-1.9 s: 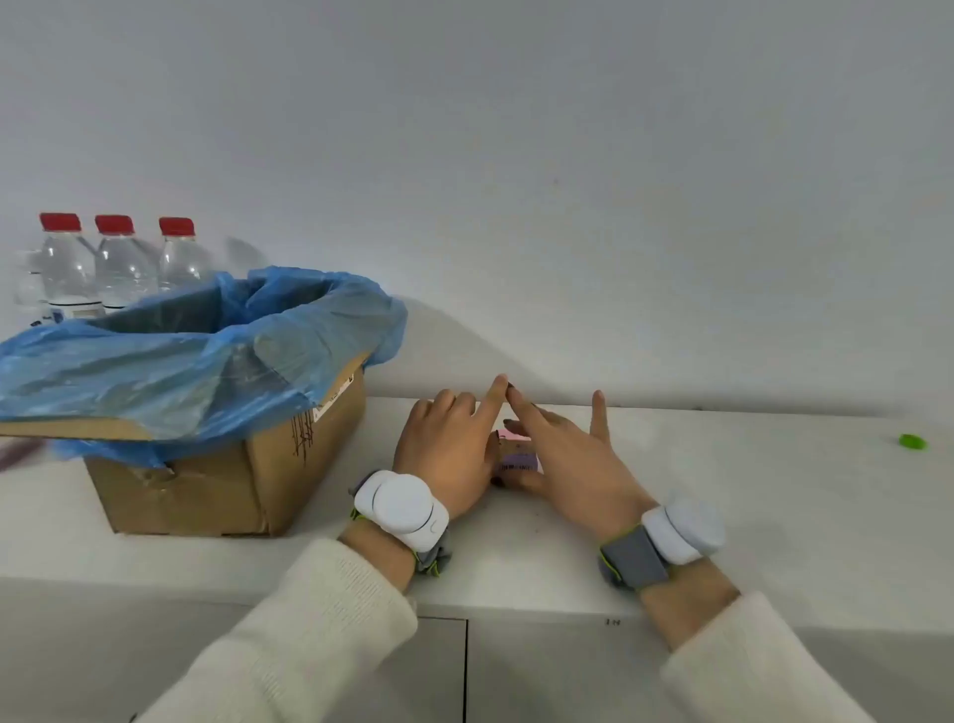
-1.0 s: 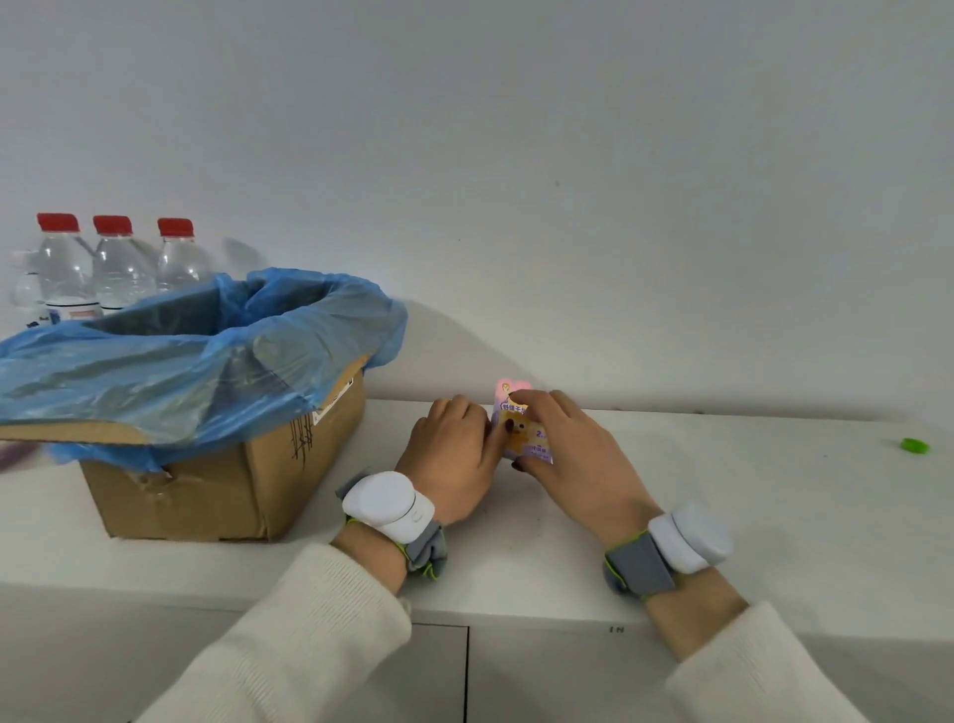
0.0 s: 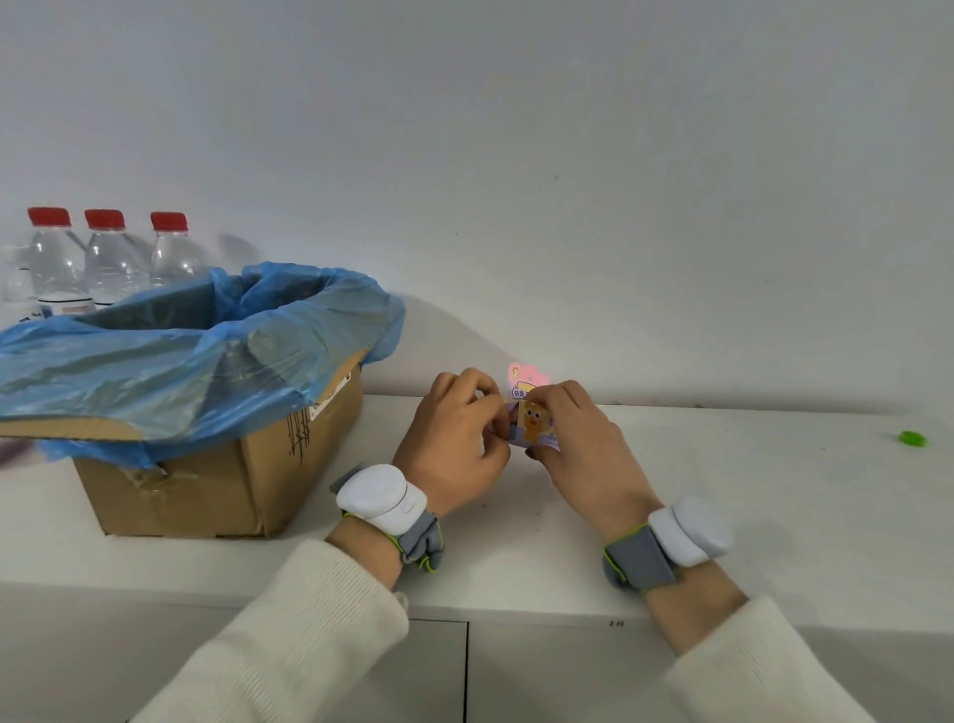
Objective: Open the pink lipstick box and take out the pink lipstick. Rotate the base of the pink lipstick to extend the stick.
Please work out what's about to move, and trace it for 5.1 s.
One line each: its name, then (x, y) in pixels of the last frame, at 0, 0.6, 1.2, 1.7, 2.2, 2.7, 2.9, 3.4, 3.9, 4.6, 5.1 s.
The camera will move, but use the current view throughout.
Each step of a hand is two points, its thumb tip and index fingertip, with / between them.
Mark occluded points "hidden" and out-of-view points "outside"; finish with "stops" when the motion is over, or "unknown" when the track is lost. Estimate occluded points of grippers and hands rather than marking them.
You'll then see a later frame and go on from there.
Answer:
pink and purple cartoon box: (531, 410) (539, 401) (496, 415) (496, 410) (499, 411) (495, 398) (492, 392) (501, 382) (517, 435) (495, 443) (495, 443)
pink lipstick tube: hidden hidden hidden hidden hidden hidden hidden hidden (478, 398) (504, 422) (531, 426)
pink lipstick cap: hidden hidden hidden hidden hidden hidden hidden hidden hidden (485, 402) (507, 410)
blue lipstick tube: hidden hidden hidden hidden hidden hidden hidden (481, 425) (491, 415) (505, 448) (429, 409)
left hand: (494, 433)/(498, 431) (506, 423)/(516, 395) (471, 410)/(496, 416) (488, 421)/(514, 426) (491, 429)/(513, 435) (487, 427)/(509, 430) (483, 422)/(504, 432) (475, 395)/(488, 410) (462, 387)/(466, 401) (499, 402)/(486, 393) (450, 399)/(445, 405)
right hand: (532, 442)/(529, 401) (544, 433)/(531, 384) (508, 436)/(478, 375) (513, 416)/(485, 369) (504, 428)/(485, 379) (523, 405)/(533, 383) (527, 399)/(531, 371) (532, 394)/(557, 380) (575, 424)/(577, 411) (510, 422)/(503, 419) (531, 430)/(525, 416)

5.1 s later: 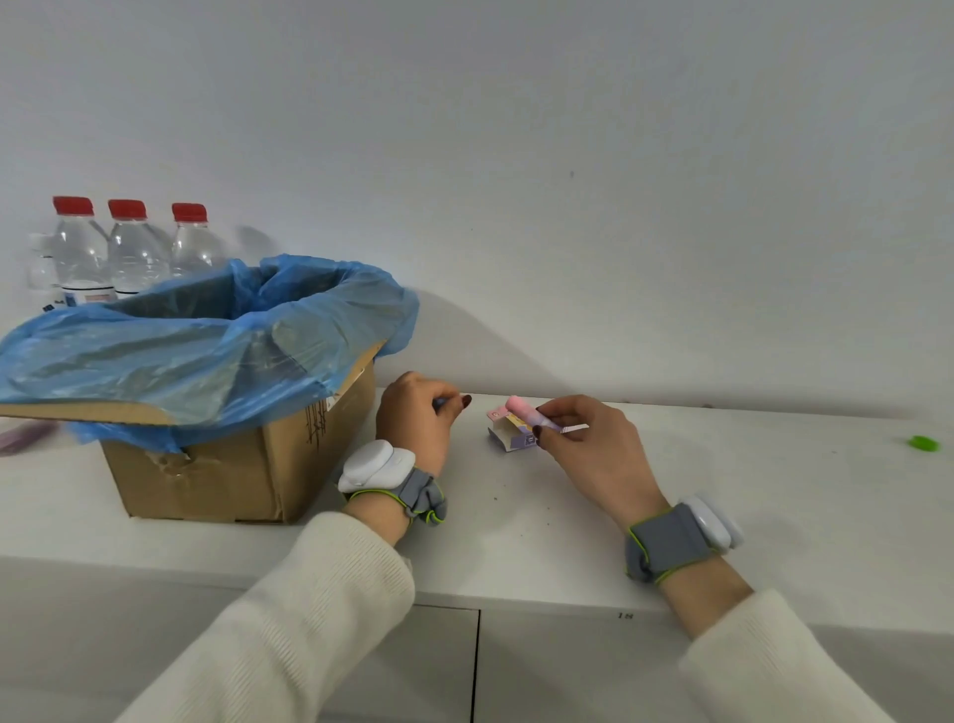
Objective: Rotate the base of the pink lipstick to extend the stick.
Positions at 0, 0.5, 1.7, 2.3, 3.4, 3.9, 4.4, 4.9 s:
pink lipstick tube: (543, 422) (543, 421) (520, 418) (523, 425) (510, 408) (517, 406) (520, 400) (520, 398)
pink lipstick cap: (519, 405) (518, 405) (534, 401) (552, 394) hidden (536, 464) stops
left hand: (462, 394)/(457, 399) (468, 387)/(448, 380) (526, 418)/(525, 441) (527, 417)/(521, 445) (517, 396)/(525, 417) (521, 398)/(529, 405) (522, 385)/(536, 417) (518, 381)/(538, 400)
right hand: (542, 426)/(536, 411) (542, 422)/(538, 410) (527, 400)/(519, 406) (545, 395)/(534, 400) (525, 448)/(536, 425) (506, 427)/(505, 437) (498, 425)/(492, 431) (495, 432)/(490, 429)

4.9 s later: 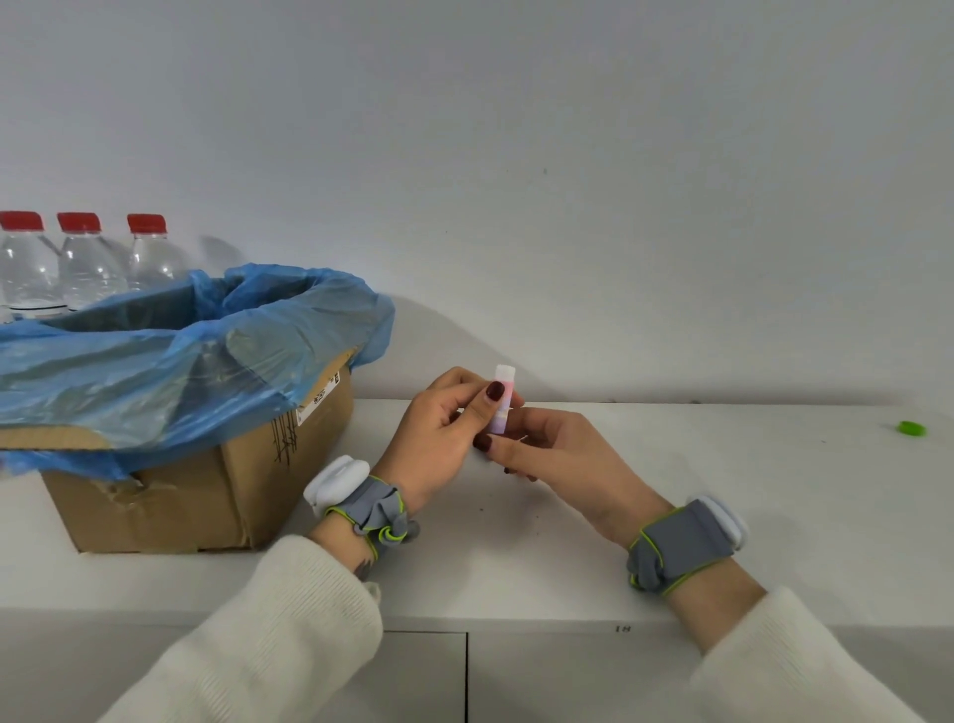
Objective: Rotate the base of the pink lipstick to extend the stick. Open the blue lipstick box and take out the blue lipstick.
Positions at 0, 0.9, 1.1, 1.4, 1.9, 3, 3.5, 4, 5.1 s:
pink lipstick tube: (501, 401) (499, 400) (492, 390) (493, 390) (486, 381) (489, 382) (491, 438) (489, 436) (495, 456)
blue lipstick tube: (423, 406) (423, 406) (423, 406) (423, 406) (423, 406) (423, 406) (423, 406) (423, 406) (445, 386)
blue lipstick cap: (420, 403) (420, 403) (420, 403) (420, 403) (420, 403) (420, 403) (420, 403) (420, 403) (442, 364)
left hand: (498, 384)/(521, 403) (504, 384)/(527, 407) (495, 376)/(519, 402) (494, 373)/(522, 398) (483, 369)/(514, 390) (484, 372)/(510, 386) (500, 435)/(498, 447) (501, 448)/(489, 441) (461, 375)/(445, 394)
right hand: (476, 438)/(471, 435) (472, 436)/(469, 446) (491, 422)/(482, 428) (476, 421)/(466, 445) (495, 414)/(475, 432) (500, 407)/(474, 427) (523, 459)/(512, 442) (513, 459)/(509, 443) (532, 421)/(518, 414)

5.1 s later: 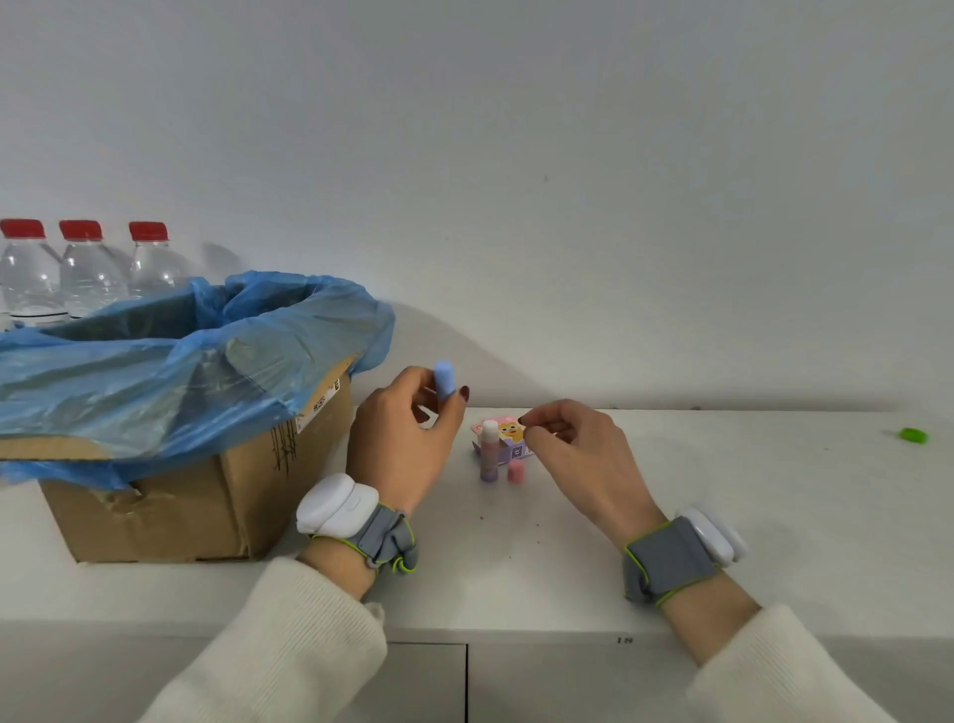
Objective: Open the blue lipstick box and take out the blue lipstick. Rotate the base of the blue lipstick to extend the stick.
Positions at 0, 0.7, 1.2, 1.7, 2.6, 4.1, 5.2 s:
blue lipstick tube: (446, 394) (504, 412) (508, 410) (515, 403) (512, 398) (524, 405) (531, 405)
blue lipstick cap: (443, 371) (522, 395) (522, 397) (530, 390) (527, 385) hidden hidden
left hand: (461, 382)/(446, 401) (513, 408)/(525, 399) (508, 409)/(522, 406) (512, 405)/(525, 397) (507, 396)/(520, 390) (538, 410)/(530, 392) (538, 403)/(550, 384)
right hand: (532, 429)/(519, 422) (517, 396)/(511, 395) (526, 392)/(514, 395) (533, 385)/(516, 390) (528, 382)/(506, 386) (521, 464)/(535, 435) (541, 432)/(523, 450)

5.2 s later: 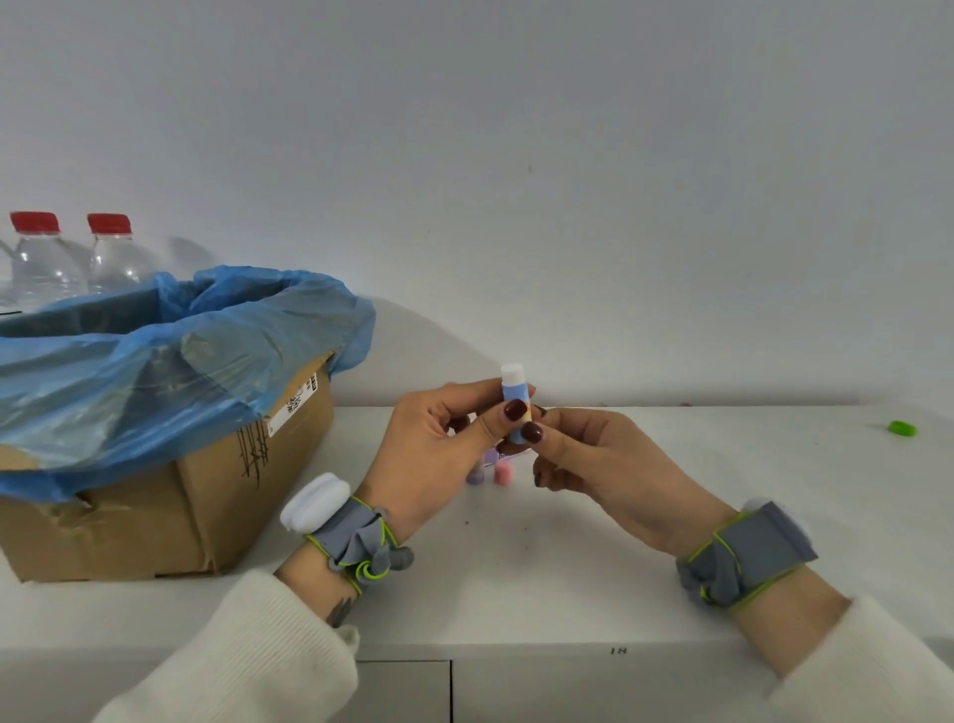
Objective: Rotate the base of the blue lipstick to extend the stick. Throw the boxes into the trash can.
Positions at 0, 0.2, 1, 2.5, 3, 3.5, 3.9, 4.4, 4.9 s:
pink and purple cartoon box: (493, 453) (493, 453) (493, 453) (493, 453) (493, 453) (493, 453) (493, 453) (521, 426) (524, 420)
blue lipstick tube: (516, 402) (526, 412) (520, 400) (545, 412) (537, 452) stops
left hand: (523, 401)/(536, 380) (534, 406)/(547, 392) (519, 400)/(541, 390) (520, 405)/(514, 403) (472, 386)/(479, 385) (433, 386)/(441, 381) (469, 415)/(467, 403) (472, 432)/(470, 432) (469, 434)/(474, 429)
right hand: (527, 431)/(508, 450) (506, 456)/(493, 475) (519, 447)/(501, 456) (545, 408)/(548, 402) (532, 445)/(538, 439) (533, 439)/(540, 426) (579, 378)/(558, 406) (586, 378)/(560, 398) (585, 383)/(561, 397)

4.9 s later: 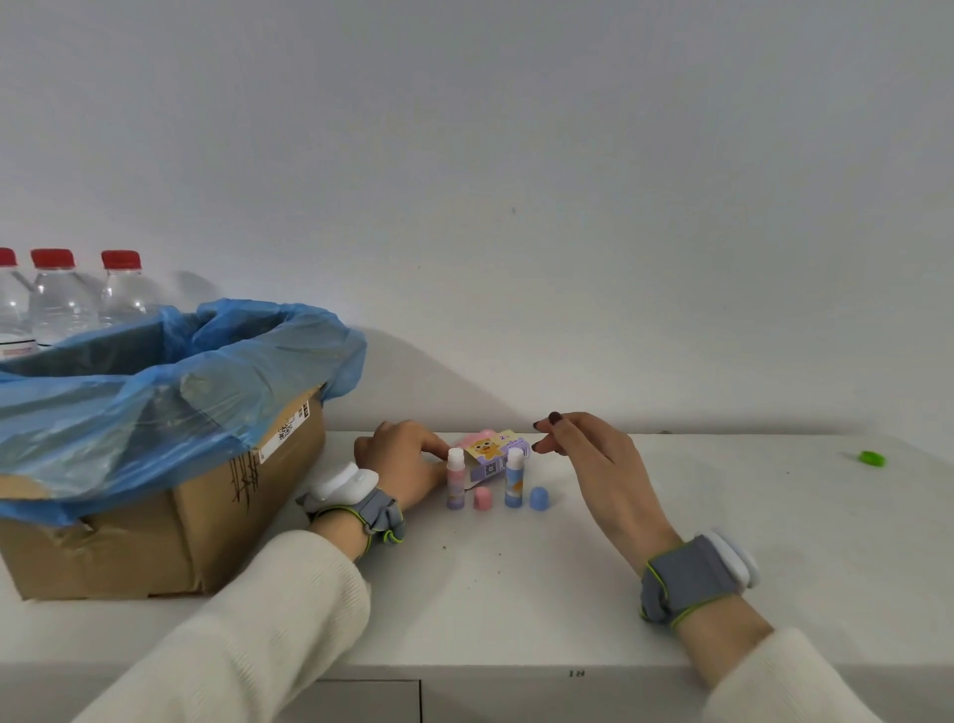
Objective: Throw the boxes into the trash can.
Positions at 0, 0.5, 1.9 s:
pink and purple cartoon box: (489, 455) (459, 401) (118, 186)
left hand: (453, 460)/(458, 455) (427, 418)/(426, 414) (179, 233)/(192, 276)
right hand: (559, 415)/(536, 428) (560, 427)/(539, 424) (372, 339)/(344, 316)

